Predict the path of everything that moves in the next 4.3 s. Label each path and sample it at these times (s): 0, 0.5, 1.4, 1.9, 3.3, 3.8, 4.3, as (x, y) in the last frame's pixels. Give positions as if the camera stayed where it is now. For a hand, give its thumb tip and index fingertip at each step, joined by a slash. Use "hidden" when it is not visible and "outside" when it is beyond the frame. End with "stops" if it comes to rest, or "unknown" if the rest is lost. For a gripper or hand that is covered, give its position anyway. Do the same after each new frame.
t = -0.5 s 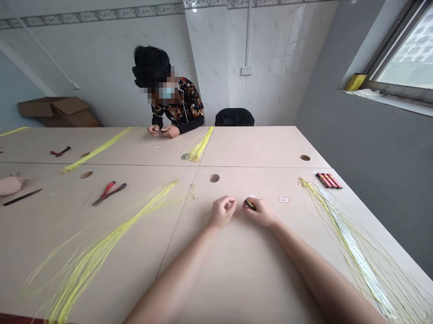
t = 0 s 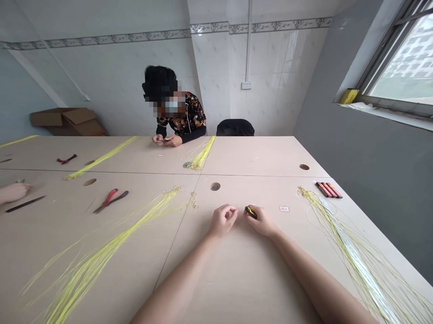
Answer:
black and yellow lighter: (251, 212) (252, 212) (245, 211) (242, 211) (248, 210) stops
right hand: (246, 215)/(247, 219) (247, 216)/(250, 219) (240, 213)/(245, 215) (240, 207)/(239, 215) (236, 210)/(236, 212) (239, 212)/(238, 215) (239, 212)/(239, 215)

